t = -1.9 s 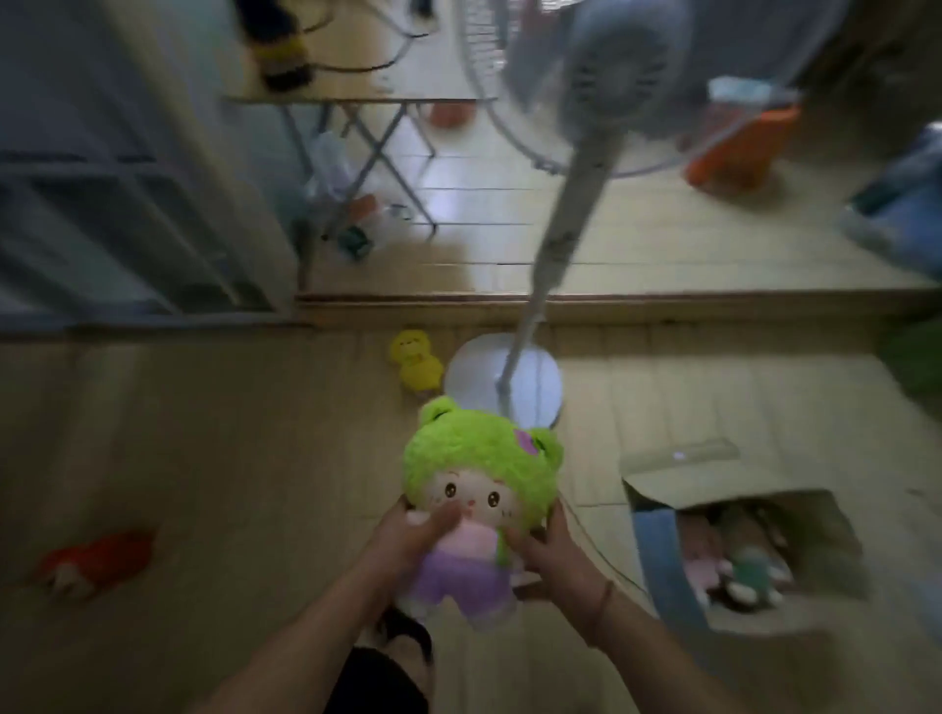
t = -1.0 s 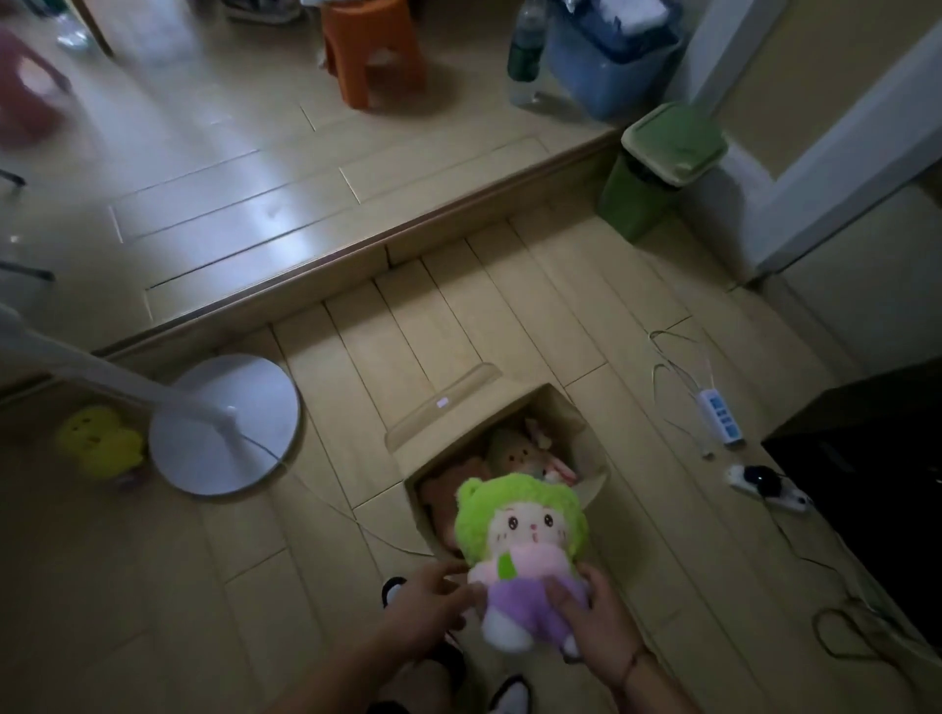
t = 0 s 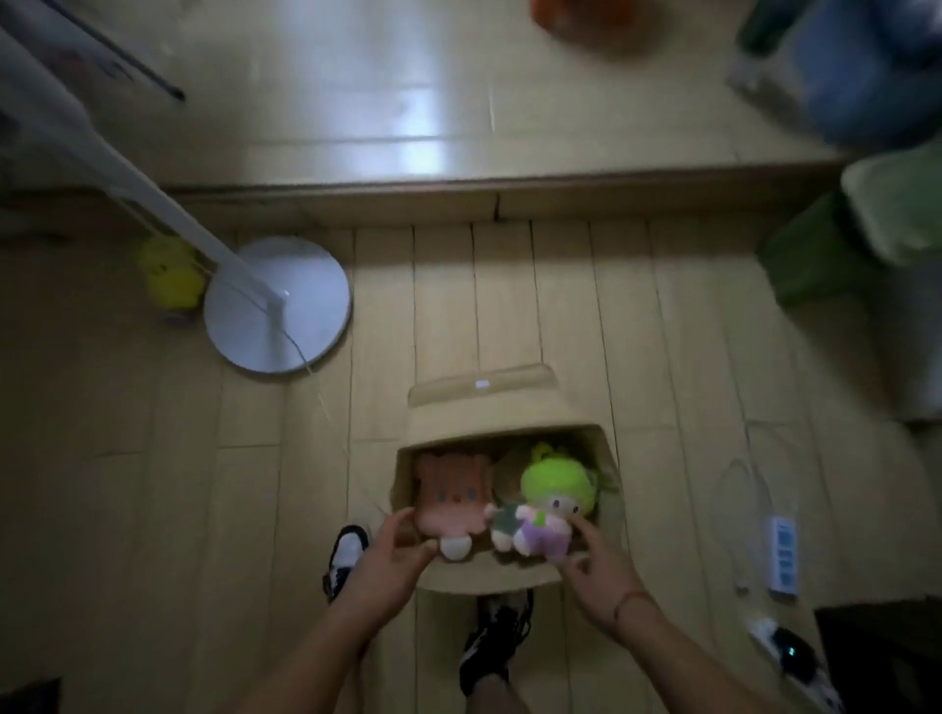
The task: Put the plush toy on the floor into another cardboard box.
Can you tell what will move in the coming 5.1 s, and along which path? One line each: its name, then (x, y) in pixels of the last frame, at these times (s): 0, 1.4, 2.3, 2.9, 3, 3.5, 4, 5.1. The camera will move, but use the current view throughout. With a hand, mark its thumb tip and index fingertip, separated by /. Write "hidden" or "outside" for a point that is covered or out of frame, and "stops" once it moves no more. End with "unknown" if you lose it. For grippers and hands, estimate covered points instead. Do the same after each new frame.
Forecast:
yellow plush toy: (172, 274) (172, 274) (165, 274) outside outside outside outside (384, 569)
left hand: (449, 542)/(424, 514) outside (73, 345)/(70, 351) outside outside outside outside (189, 685)/(203, 644)
right hand: (552, 564)/(560, 526) outside (152, 300)/(163, 259) outside outside outside outside (445, 708)/(491, 680)

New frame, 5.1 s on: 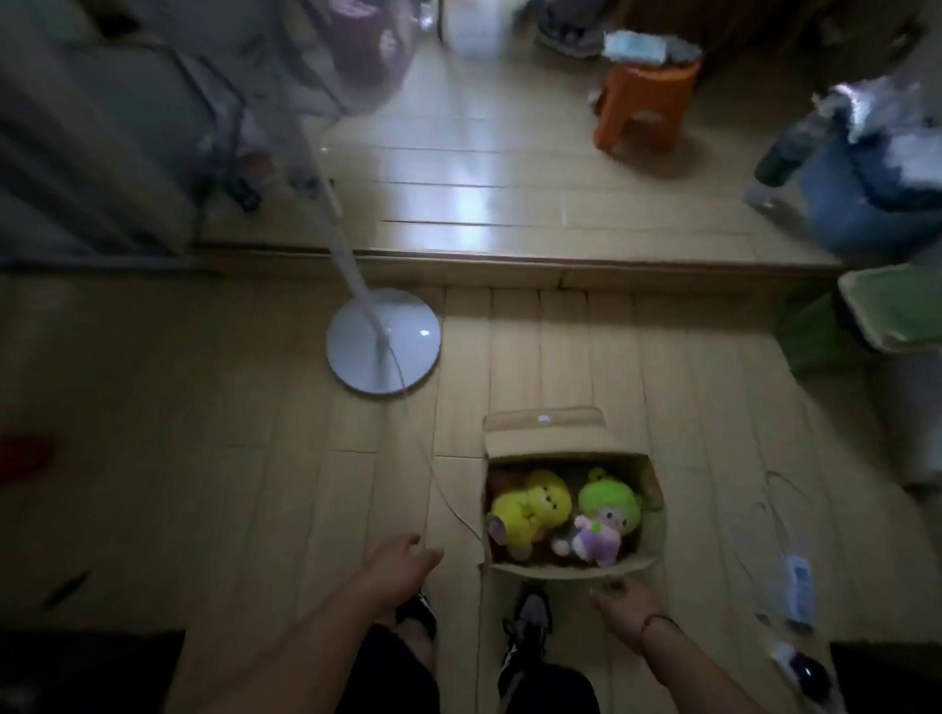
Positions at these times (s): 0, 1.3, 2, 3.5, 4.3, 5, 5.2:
red dragon plush: (22, 456) (22, 456) (22, 456) outside outside (324, 561) (460, 548)
left hand: (441, 549)/(421, 543) outside outside outside outside (244, 587)/(275, 567) (422, 579)/(428, 567)
right hand: (579, 587)/(598, 586) outside outside outside outside (245, 598)/(299, 636) (394, 551)/(469, 595)

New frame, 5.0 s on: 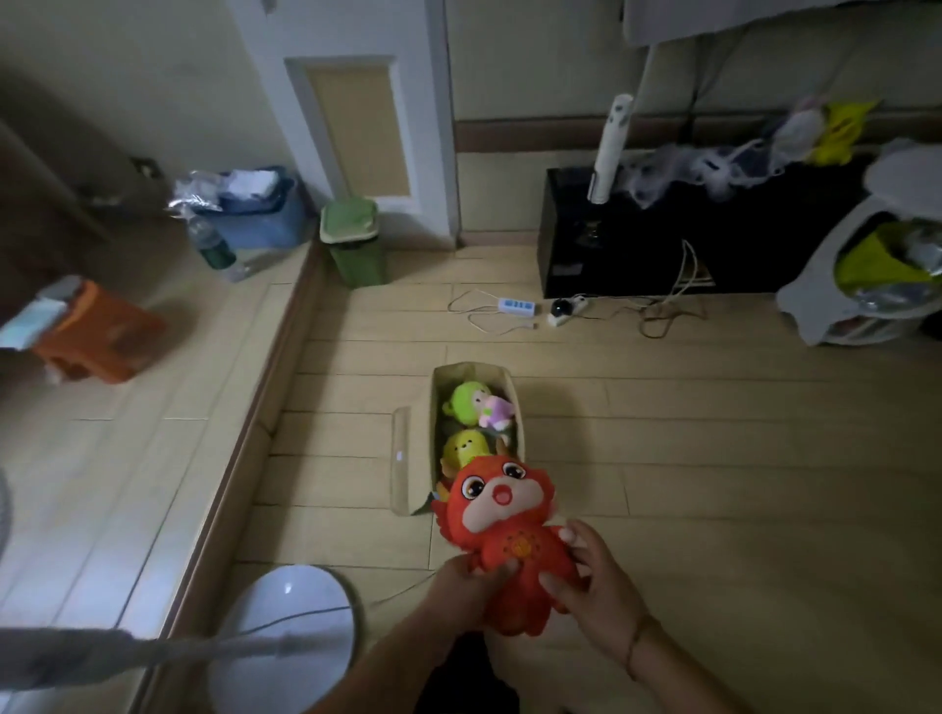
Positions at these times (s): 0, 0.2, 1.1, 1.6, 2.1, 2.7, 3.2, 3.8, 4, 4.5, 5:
red dragon plush: (508, 542) (494, 440) stops
left hand: (524, 569)/(512, 567) (511, 447)/(506, 457) (476, 499)/(476, 497) (498, 463)/(493, 464) (779, 513)/(765, 507) outside outside outside unknown
right hand: (536, 583)/(555, 530) (495, 474)/(522, 430) (495, 467)/(507, 439) (550, 490)/(551, 482) outside outside outside unknown

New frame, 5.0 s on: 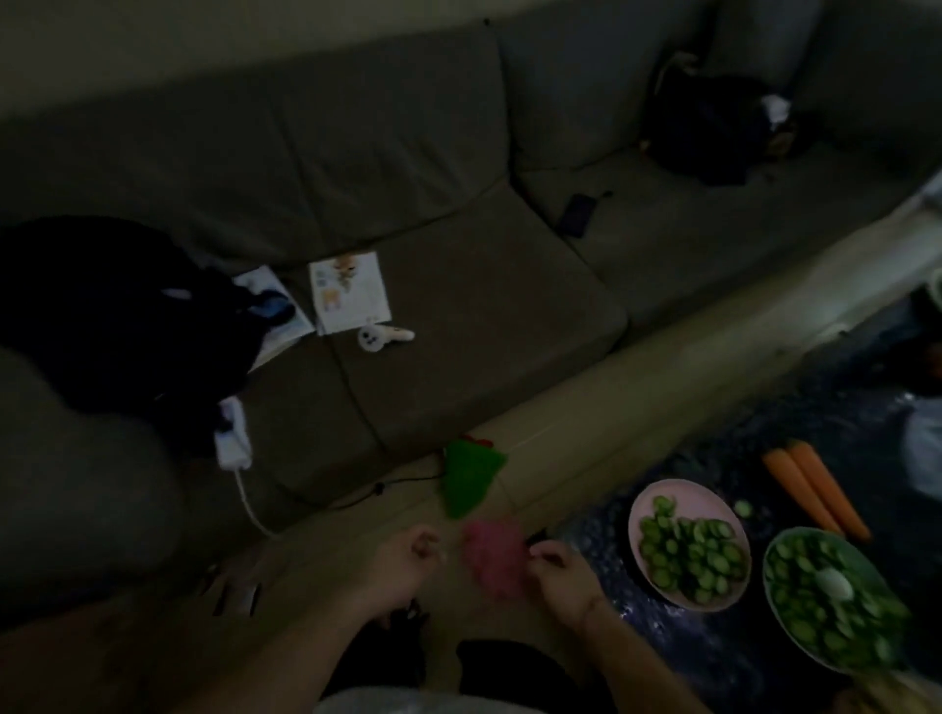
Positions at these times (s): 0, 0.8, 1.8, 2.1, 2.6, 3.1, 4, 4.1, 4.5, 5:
pink paw-shaped plush: (496, 555) (483, 546) (571, 628) outside outside outside outside outside outside outside
left hand: (440, 553)/(443, 542) (458, 550)/(451, 540) (584, 619)/(574, 587) outside outside unknown
right hand: (532, 567)/(528, 561) (471, 550)/(498, 522) (629, 653)/(655, 645) outside outside unknown

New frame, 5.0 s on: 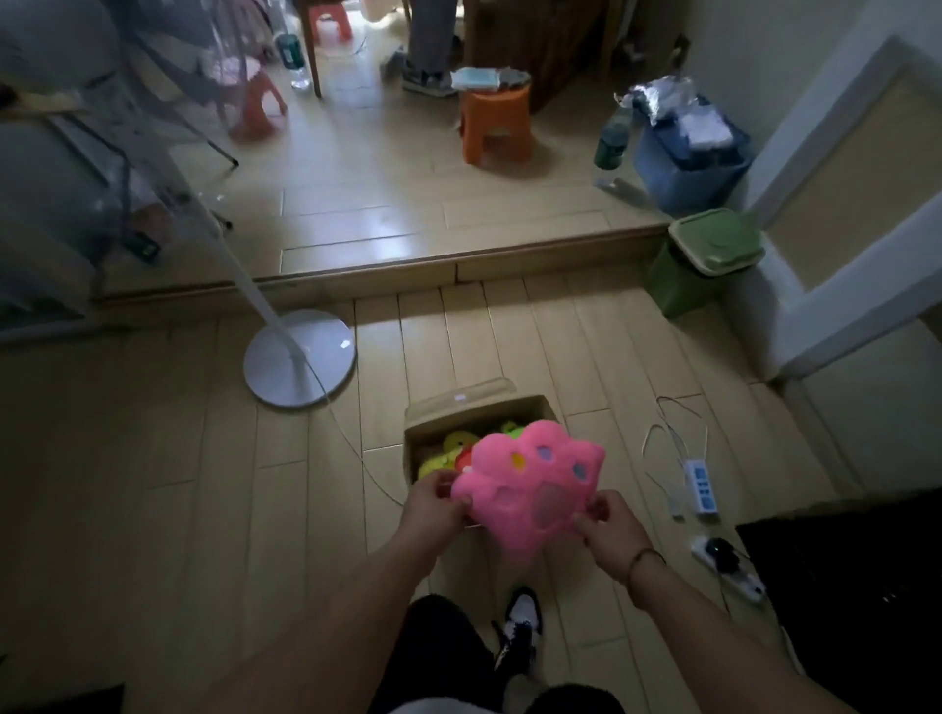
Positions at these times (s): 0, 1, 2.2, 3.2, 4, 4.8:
pink paw-shaped plush: (530, 484) (499, 422) hidden hidden hidden hidden
left hand: (473, 502)/(471, 482) (444, 448)/(422, 446) unknown
right hand: (566, 519)/(579, 515) (514, 398)/(513, 391) unknown

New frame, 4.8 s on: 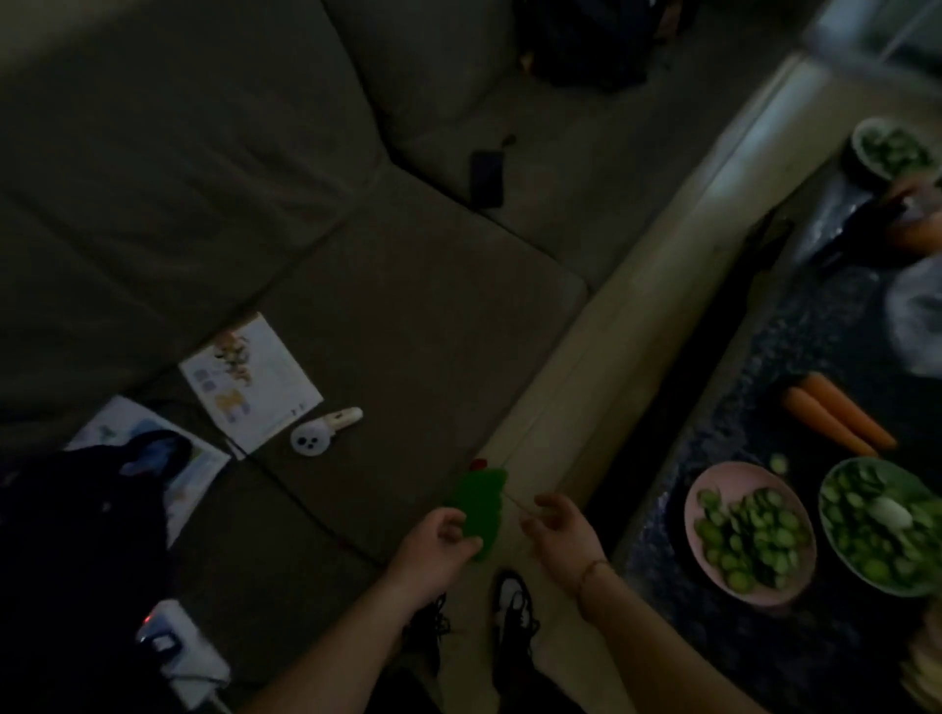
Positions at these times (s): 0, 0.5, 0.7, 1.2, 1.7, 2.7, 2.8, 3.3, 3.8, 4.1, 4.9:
green Christmas tree plush: (480, 505) (478, 498) (474, 499) (524, 526) outside outside outside outside outside outside outside
left hand: (482, 538)/(472, 519) (487, 531)/(476, 518) (484, 526)/(464, 508) (499, 513)/(512, 554) outside outside outside outside outside outside outside
right hand: (522, 516)/(531, 499) (487, 519)/(506, 519) (466, 518)/(498, 516) (545, 540)/(544, 548) outside unknown

